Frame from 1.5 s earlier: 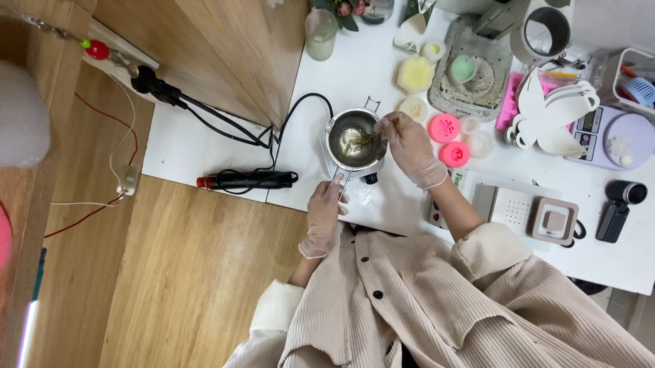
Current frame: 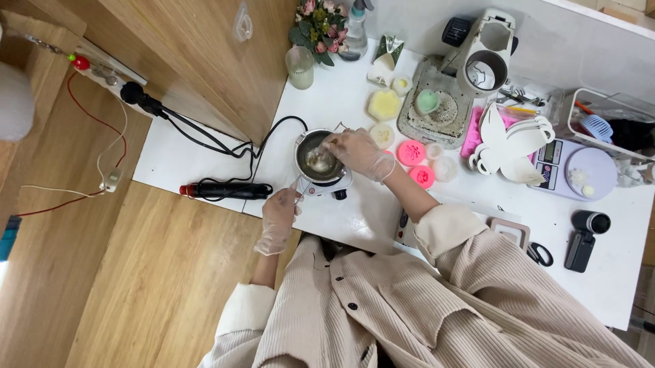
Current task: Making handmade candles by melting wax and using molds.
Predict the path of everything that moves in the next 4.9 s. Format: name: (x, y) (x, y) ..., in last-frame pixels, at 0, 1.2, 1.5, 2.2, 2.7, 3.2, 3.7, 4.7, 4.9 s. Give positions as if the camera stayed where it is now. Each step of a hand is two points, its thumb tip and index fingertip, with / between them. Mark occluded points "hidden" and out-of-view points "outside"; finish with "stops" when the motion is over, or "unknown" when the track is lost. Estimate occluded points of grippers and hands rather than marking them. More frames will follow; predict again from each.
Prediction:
gold metal spoon: (323, 153) (326, 157) (327, 147) (325, 145) (325, 147) (327, 147) (322, 149) (343, 155) (342, 157)
left hand: (294, 187)/(300, 199) (286, 181)/(293, 195) (287, 181)/(296, 191) (292, 179)/(298, 193) (294, 182)/(302, 194) (288, 183)/(295, 197) (290, 191)/(292, 187) unknown
right hand: (329, 146)/(325, 150) (339, 144)/(337, 151) (337, 139)/(338, 144) (333, 143)/(333, 145) (337, 151)/(336, 152) (336, 150)/(334, 152) (335, 147)/(332, 149) (353, 151)/(349, 151) (346, 151)/(345, 155)

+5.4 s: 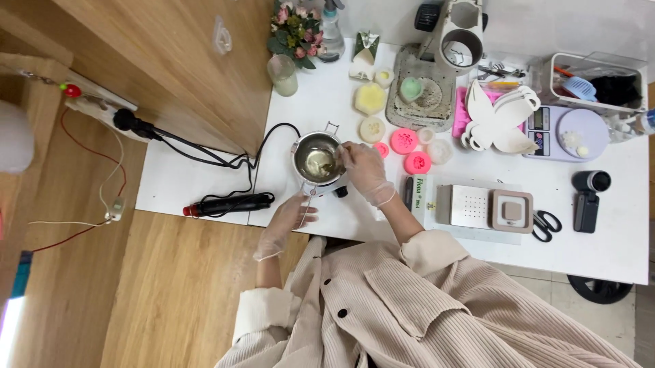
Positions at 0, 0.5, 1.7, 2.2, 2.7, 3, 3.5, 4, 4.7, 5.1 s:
gold metal spoon: (337, 156) (331, 160) (321, 152) (322, 158) (327, 154) (321, 147) (317, 158) (322, 152) (319, 147) (321, 154)
left hand: (299, 192)/(310, 201) (309, 203)/(308, 201) (307, 200)/(291, 183) (307, 199)/(290, 182) stops
right hand: (340, 149)/(338, 155) (335, 149)/(333, 154) (325, 143)/(325, 149) (329, 144)/(328, 152) (330, 141)/(331, 148) (333, 139)/(332, 143) (326, 142)/(325, 151) (329, 143)/(328, 148) stops

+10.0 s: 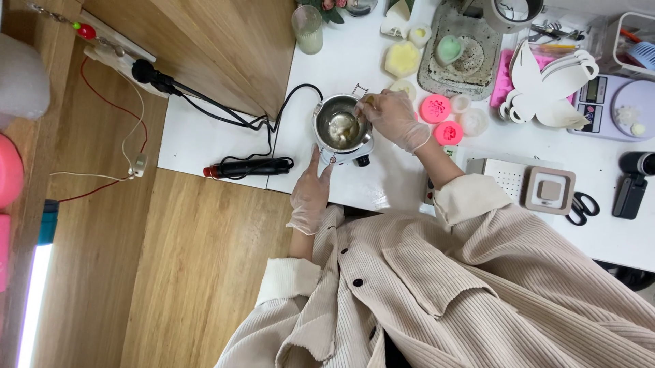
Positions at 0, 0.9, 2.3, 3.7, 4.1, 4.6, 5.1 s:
gold metal spoon: (352, 121) (367, 125) (370, 137) stops
round cream silicone mold: (402, 90) (402, 90) (507, 128) (531, 201) stops
black heat gun with red nozzle: (249, 168) (249, 168) (249, 168) (254, 241) (275, 308) outside outside
left hand: (332, 164)/(314, 146) (334, 166)/(316, 146) (301, 162)/(285, 152) (270, 237)/(234, 210) (257, 315)/(245, 267) outside/(423, 316) (574, 256)/(618, 245)
right hand: (360, 106)/(359, 113) (380, 123)/(389, 105) (493, 148)/(516, 112) (558, 237)/(592, 204) (433, 358)/(442, 324) outside/(490, 336) outside

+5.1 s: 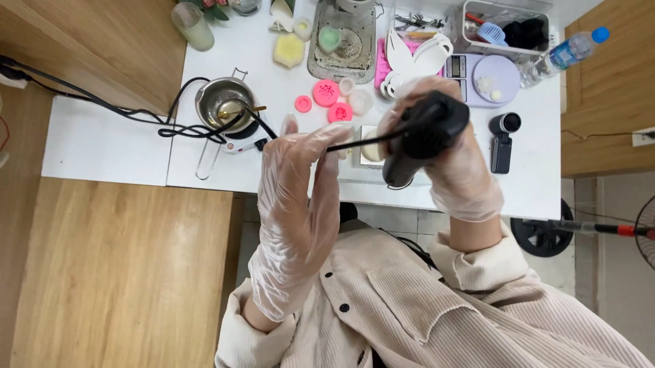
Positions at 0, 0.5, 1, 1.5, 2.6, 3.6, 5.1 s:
black heat gun with red nozzle: (422, 138) (448, 84) (448, 106) (437, 124) (427, 129) (435, 129) (436, 106)
left hand: (333, 156)/(341, 133) (361, 137)/(339, 122) (363, 118)/(340, 121) (373, 117)/(345, 122) (374, 183)/(362, 159) (379, 210)/(390, 193) (373, 168)/(371, 151)
right hand: (421, 167)/(410, 102) (482, 87)/(452, 50) (497, 103)/(476, 86) (482, 124)/(466, 105) (487, 138)/(468, 115) (494, 136)/(473, 120) (478, 80)/(441, 86)

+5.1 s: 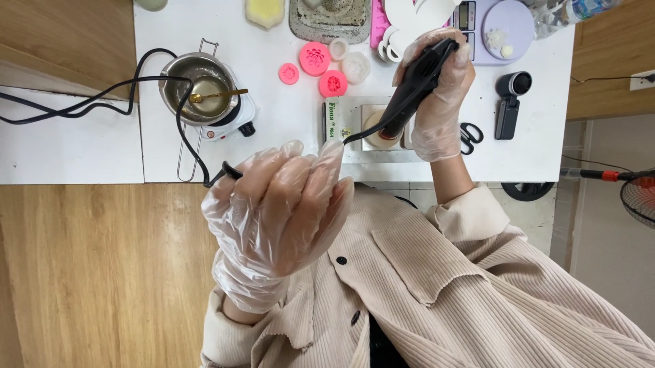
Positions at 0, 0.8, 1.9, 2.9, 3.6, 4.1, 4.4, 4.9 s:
black heat gun with red nozzle: (414, 90) (407, 84) (400, 85) (422, 147) (410, 178) (404, 181) stops
left hand: (337, 179)/(332, 165) (334, 174)/(327, 157) (328, 175)/(321, 157) (348, 214)/(339, 188) (369, 222)/(366, 196) (372, 216)/(368, 193) stops
right hand: (468, 53)/(423, 52) (455, 36)/(407, 49) (436, 44)/(389, 60) (410, 177)/(434, 135) (403, 214)/(419, 188) (394, 222)/(402, 198) stops

